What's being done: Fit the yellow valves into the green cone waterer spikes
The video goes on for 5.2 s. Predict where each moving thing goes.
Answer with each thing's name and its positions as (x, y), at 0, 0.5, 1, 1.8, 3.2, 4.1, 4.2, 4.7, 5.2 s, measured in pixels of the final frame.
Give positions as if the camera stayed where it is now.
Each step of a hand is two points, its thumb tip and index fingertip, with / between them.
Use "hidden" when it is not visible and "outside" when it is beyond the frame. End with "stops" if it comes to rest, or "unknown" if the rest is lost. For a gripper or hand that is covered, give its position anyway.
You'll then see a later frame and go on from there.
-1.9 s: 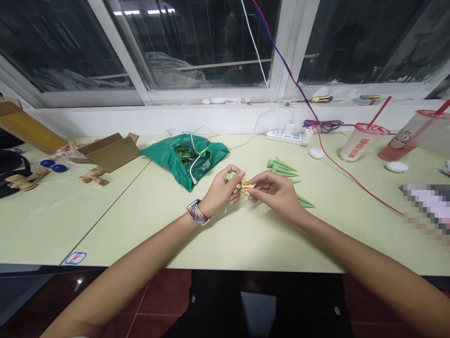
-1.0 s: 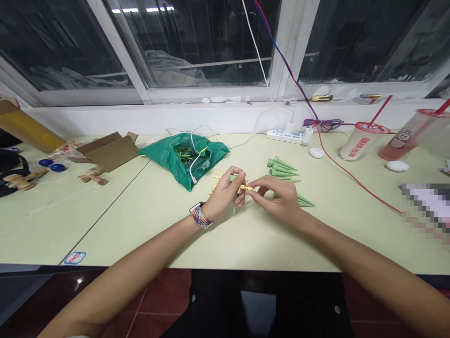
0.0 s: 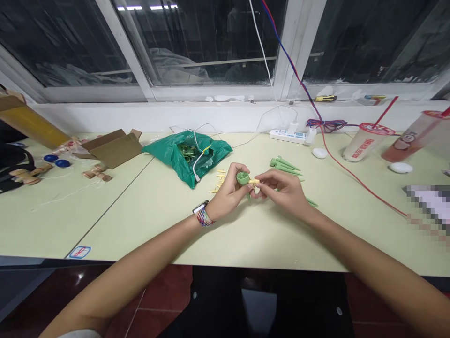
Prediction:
green cone waterer spike: (243, 181) (244, 184) (245, 187) (248, 189) (250, 188) (253, 194) stops
small yellow valve: (255, 182) (257, 183) (256, 185) (258, 186) (257, 185) (259, 190) (260, 186) stops
left hand: (257, 184)/(248, 175) (256, 187)/(250, 180) (248, 191)/(252, 184) (252, 194)/(255, 186) (261, 190)/(253, 179) (267, 193)/(258, 182) (265, 193)/(255, 181) stops
right hand: (257, 185)/(255, 183) (261, 177)/(261, 192) (259, 181)/(260, 187) (259, 179)/(266, 197) (258, 187)/(261, 194) (262, 187)/(268, 197) (261, 183)/(266, 197) stops

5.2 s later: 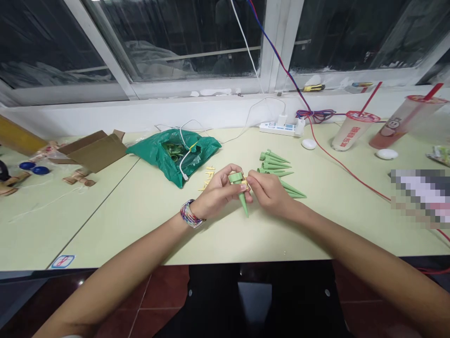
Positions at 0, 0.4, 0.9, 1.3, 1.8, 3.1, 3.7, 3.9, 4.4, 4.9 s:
green cone waterer spike: (240, 190) (238, 194) (236, 182) (236, 186) (234, 183) (243, 176) (271, 143) (277, 150) (273, 158) (274, 158)
small yellow valve: (244, 183) (243, 185) (245, 179) (241, 183) (242, 182) (246, 168) hidden hidden hidden hidden
left hand: (249, 187)/(242, 177) (249, 190)/(244, 180) (249, 188)/(237, 177) (245, 187)/(238, 175) (252, 195)/(238, 180) (245, 177)/(236, 167) (237, 181)/(239, 173) (234, 180)/(236, 182) (233, 178)/(236, 180) (228, 177)/(231, 177)
right hand: (246, 179)/(251, 193) (245, 184)/(251, 195) (244, 170)/(253, 190) (242, 179)/(247, 191) (241, 176)/(245, 195) (241, 184)/(246, 175) (276, 145)/(276, 146) (281, 150)/(280, 151) (280, 159)/(277, 159) (287, 204)/(283, 203)

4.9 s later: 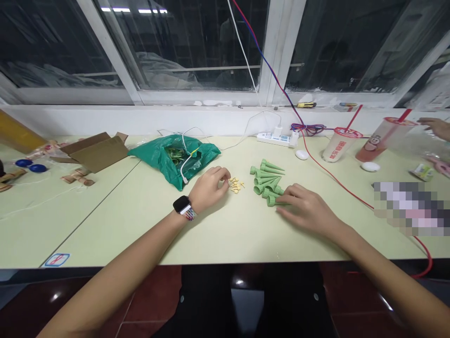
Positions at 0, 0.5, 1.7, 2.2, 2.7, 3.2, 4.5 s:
green cone waterer spike: (274, 201) (270, 203) (206, 158) (214, 161) (216, 165) (213, 167) (216, 187)
small yellow valve: hidden hidden hidden (214, 192) (226, 175) (231, 172) (223, 180)
left hand: (228, 181)/(231, 182) (227, 180)/(233, 177) (210, 155)/(206, 141) (215, 157)/(216, 145) (218, 158)/(222, 155) (215, 158)/(227, 162) (214, 164)/(212, 182)
right hand: (283, 209)/(279, 208) (271, 210)/(272, 209) (216, 200)/(212, 204) (217, 199)/(216, 201) (225, 175)/(230, 176) (228, 172)/(232, 172) (222, 178)/(228, 179)

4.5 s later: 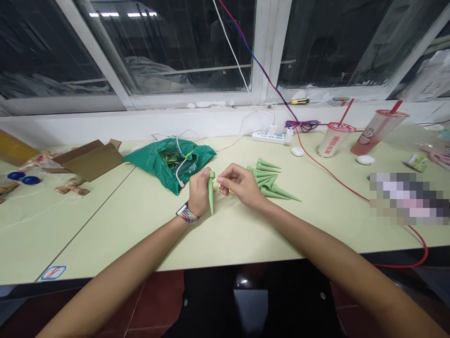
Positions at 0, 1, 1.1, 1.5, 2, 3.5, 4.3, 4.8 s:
green cone waterer spike: (211, 190) (212, 186) (210, 180) (206, 185) (210, 186) (217, 190) stops
small yellow valve: (217, 182) (216, 179) (213, 172) (213, 176) (216, 177) (222, 179) stops
left hand: (207, 167)/(207, 185) (205, 168)/(209, 181) (201, 164)/(206, 178) (203, 162)/(204, 179) (208, 163)/(208, 179) (215, 169)/(212, 183) stops
right hand: (215, 180)/(222, 181) (226, 171)/(227, 175) (234, 168)/(235, 173) (233, 193)/(233, 193) (228, 176)/(230, 173) (227, 171)/(231, 186) (223, 183)/(228, 177) (226, 185)/(229, 181)

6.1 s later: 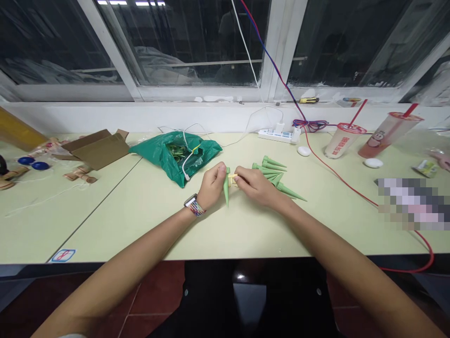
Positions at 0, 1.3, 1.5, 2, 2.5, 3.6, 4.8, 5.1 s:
green cone waterer spike: (226, 186) (224, 178) (225, 174) stops
left hand: (226, 165)/(222, 179) (229, 168)/(223, 176) (231, 163)/(228, 172) (240, 173)/(237, 176) (238, 173)/(236, 179) (238, 179)/(232, 180) (241, 175)/(238, 178) (241, 177)/(235, 179)
right hand: (234, 177)/(242, 184) (231, 176)/(243, 186) (232, 169)/(244, 179) (237, 172)/(239, 182) (236, 173)/(241, 180) (235, 168)/(247, 180) (236, 169)/(239, 180) (234, 166)/(241, 179)

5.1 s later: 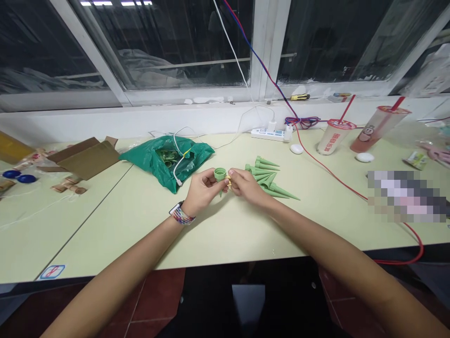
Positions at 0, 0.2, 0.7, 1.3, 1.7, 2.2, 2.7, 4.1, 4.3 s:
green cone waterer spike: (220, 177) (221, 175) (225, 180) (224, 177) (225, 174) (226, 175) (258, 147) (266, 159) (266, 159)
yellow valve cap: (229, 178) (229, 174) (232, 174) (230, 172) (234, 171) (231, 167) hidden hidden hidden
left hand: (233, 181)/(227, 182) (232, 177)/(227, 180) (231, 177)/(232, 180) (231, 176)/(230, 181) (232, 176)/(229, 175) (234, 176)/(222, 164) (228, 170)/(227, 164) (221, 172)/(220, 169) (226, 175)/(225, 171)
right hand: (225, 170)/(234, 182) (227, 166)/(235, 178) (234, 171)/(237, 180) (235, 164)/(238, 176) (228, 178)/(235, 170) (234, 186)/(234, 185) (265, 156)/(262, 153) (283, 190)/(283, 191) (277, 182)/(277, 179)

